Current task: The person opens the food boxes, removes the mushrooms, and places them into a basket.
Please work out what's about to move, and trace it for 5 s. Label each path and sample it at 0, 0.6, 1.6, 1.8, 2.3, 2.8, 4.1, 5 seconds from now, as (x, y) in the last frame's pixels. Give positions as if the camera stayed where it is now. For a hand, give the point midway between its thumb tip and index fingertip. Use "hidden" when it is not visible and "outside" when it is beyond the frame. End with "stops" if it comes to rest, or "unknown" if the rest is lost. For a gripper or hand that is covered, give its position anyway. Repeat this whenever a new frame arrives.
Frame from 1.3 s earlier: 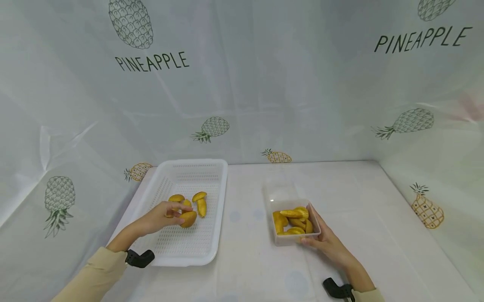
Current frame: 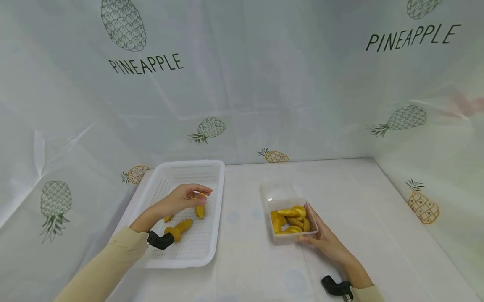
yellow-brown toy mushroom: (293, 212) (293, 212) (293, 212) (293, 212) (294, 212) (295, 212) (282, 189) (221, 174)
left hand: (207, 199) (259, 197) (297, 212) (298, 213) (297, 215) (298, 215) (279, 189) (215, 175)

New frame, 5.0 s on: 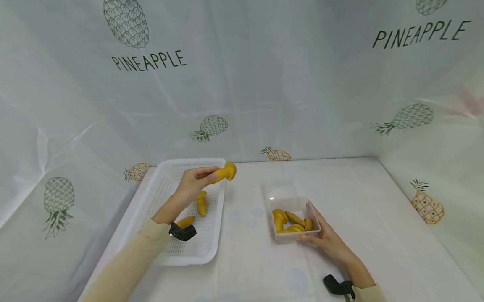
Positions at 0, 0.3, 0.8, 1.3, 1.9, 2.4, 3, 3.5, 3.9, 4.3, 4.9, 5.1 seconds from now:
yellow-brown toy mushroom: (224, 173) (210, 176) (208, 187) (202, 203) stops
left hand: (217, 173) (204, 177) (201, 188) (199, 193) (212, 181) (256, 187) (295, 214) (305, 226) stops

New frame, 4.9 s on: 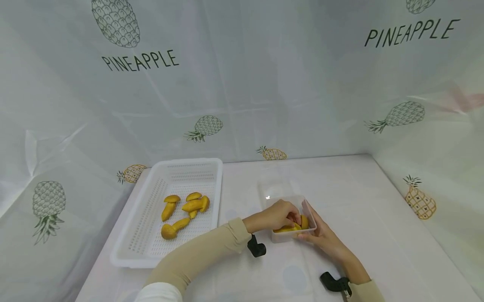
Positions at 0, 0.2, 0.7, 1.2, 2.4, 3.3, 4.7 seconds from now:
yellow-brown toy mushroom: (289, 229) (289, 229) (291, 227) (291, 226) (293, 225) (296, 219) (216, 171)
left hand: (300, 229) (301, 228) (302, 225) (302, 222) (305, 222) (302, 220) (220, 165)

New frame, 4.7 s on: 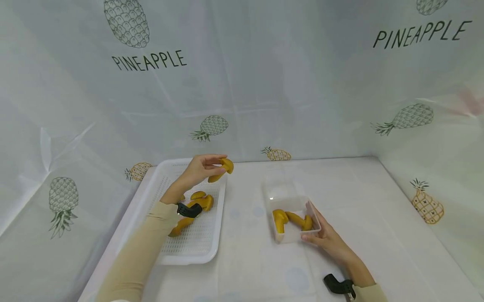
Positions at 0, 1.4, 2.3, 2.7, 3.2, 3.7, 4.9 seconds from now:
yellow-brown toy mushroom: (222, 170) (205, 188) stops
left hand: (226, 164) (214, 170) (282, 190) (307, 214) (313, 229) (310, 231) (314, 222)

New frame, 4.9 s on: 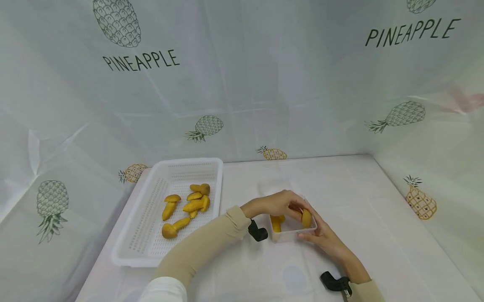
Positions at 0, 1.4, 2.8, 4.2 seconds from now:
yellow-brown toy mushroom: (302, 216) (255, 182) (197, 208) (192, 245)
left hand: (310, 221) (263, 180) (201, 213) (228, 200)

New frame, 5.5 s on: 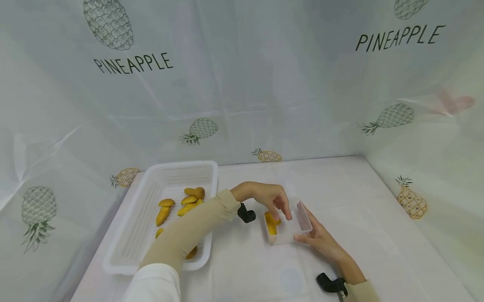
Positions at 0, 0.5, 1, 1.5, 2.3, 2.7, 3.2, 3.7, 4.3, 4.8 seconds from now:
yellow-brown toy mushroom: (271, 223) (271, 223) (274, 225) (273, 225) (273, 228) (273, 229) (274, 229) (275, 228) (280, 226) (287, 221)
left hand: (286, 223) (281, 237) (280, 237) (277, 231) (275, 238) (275, 239) (275, 238) (276, 238) (282, 237) (293, 231)

